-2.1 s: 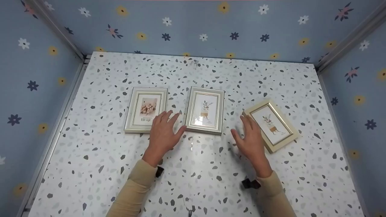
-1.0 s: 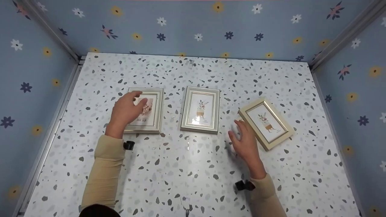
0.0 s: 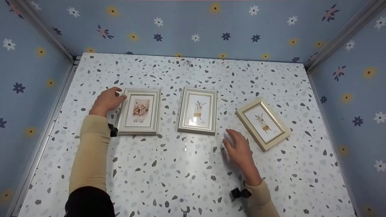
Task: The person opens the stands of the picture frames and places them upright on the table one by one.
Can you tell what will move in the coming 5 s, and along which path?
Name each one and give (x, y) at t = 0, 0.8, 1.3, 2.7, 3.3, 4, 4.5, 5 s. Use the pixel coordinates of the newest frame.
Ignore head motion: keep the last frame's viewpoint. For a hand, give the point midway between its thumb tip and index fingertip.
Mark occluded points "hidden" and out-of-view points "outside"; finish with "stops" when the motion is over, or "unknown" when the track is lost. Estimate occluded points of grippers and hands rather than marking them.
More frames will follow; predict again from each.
silver picture frame with pink flower photo: (140, 111) (140, 111) (140, 111) (139, 113) (141, 118) (146, 118) (150, 123) (153, 122)
left hand: (120, 90) (124, 89) (126, 91) (118, 87) (115, 93) (120, 95) (124, 97) (126, 95)
right hand: (221, 131) (212, 137) (213, 137) (225, 130) (221, 133) (214, 137) (213, 135) (216, 130)

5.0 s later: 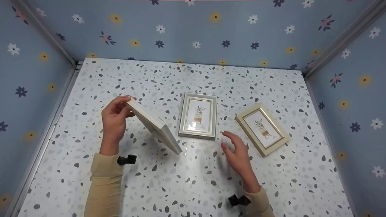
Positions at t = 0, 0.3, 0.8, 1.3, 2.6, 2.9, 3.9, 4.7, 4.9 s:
silver picture frame with pink flower photo: (155, 127) (158, 127) (160, 131) (164, 137) (166, 141) (165, 142) (163, 144) (161, 138) (159, 134)
left hand: (128, 99) (131, 98) (136, 99) (144, 102) (149, 104) (148, 105) (147, 109) (140, 105) (136, 103)
right hand: (217, 134) (210, 135) (201, 135) (187, 136) (176, 139) (178, 138) (183, 134) (192, 133) (197, 132)

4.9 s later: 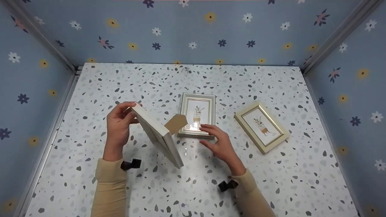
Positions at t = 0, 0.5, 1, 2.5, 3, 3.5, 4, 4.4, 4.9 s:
silver picture frame with pink flower photo: (158, 135) (155, 129) (151, 120) (140, 108) stops
left hand: (134, 105) (125, 103) (121, 102) (110, 97) (106, 98) (104, 100) (107, 105) (123, 107) (152, 111)
right hand: (195, 132) (213, 127) (221, 125) (213, 135) (220, 132) (226, 129) (228, 128) (226, 129) (219, 132)

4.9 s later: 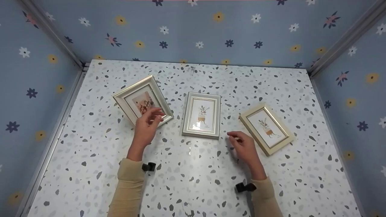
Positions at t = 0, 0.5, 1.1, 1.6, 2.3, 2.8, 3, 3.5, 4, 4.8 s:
left hand: (157, 110) (175, 107) (182, 101) (186, 93) (186, 92) (185, 92) (185, 92) (187, 87) (188, 86) (187, 95)
right hand: (224, 132) (220, 135) (222, 136) (224, 136) (232, 133) (237, 132) (238, 132) (236, 133) (234, 134) (232, 137)

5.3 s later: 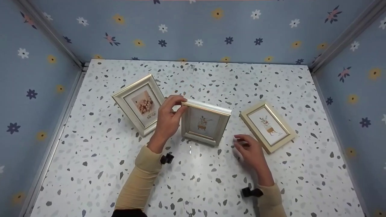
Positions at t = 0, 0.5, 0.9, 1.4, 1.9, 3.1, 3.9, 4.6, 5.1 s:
silver picture frame with potted plant print: (204, 123) (205, 133) (203, 139) (201, 144) (198, 147) (192, 145) (191, 146) (192, 147) (196, 144)
left hand: (184, 101) (182, 106) (182, 109) (180, 109) (181, 108) (177, 104) stops
right hand: (229, 137) (226, 139) (227, 135) (221, 136) (210, 142) (203, 148) (209, 146) (213, 143) (218, 142)

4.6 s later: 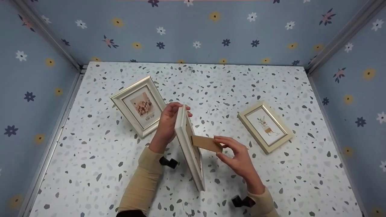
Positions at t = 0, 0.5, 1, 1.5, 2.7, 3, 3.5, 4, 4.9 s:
silver picture frame with potted plant print: (191, 148) (195, 145) (197, 136) (200, 126) (201, 104) (202, 103) stops
left hand: (177, 106) (178, 105) (173, 103) (170, 101) (176, 87) (179, 83) (181, 80) (179, 82) (181, 115)
right hand: (211, 144) (217, 142) (224, 142) (227, 142) (220, 148) (217, 151) (219, 150) (224, 146) (251, 129)

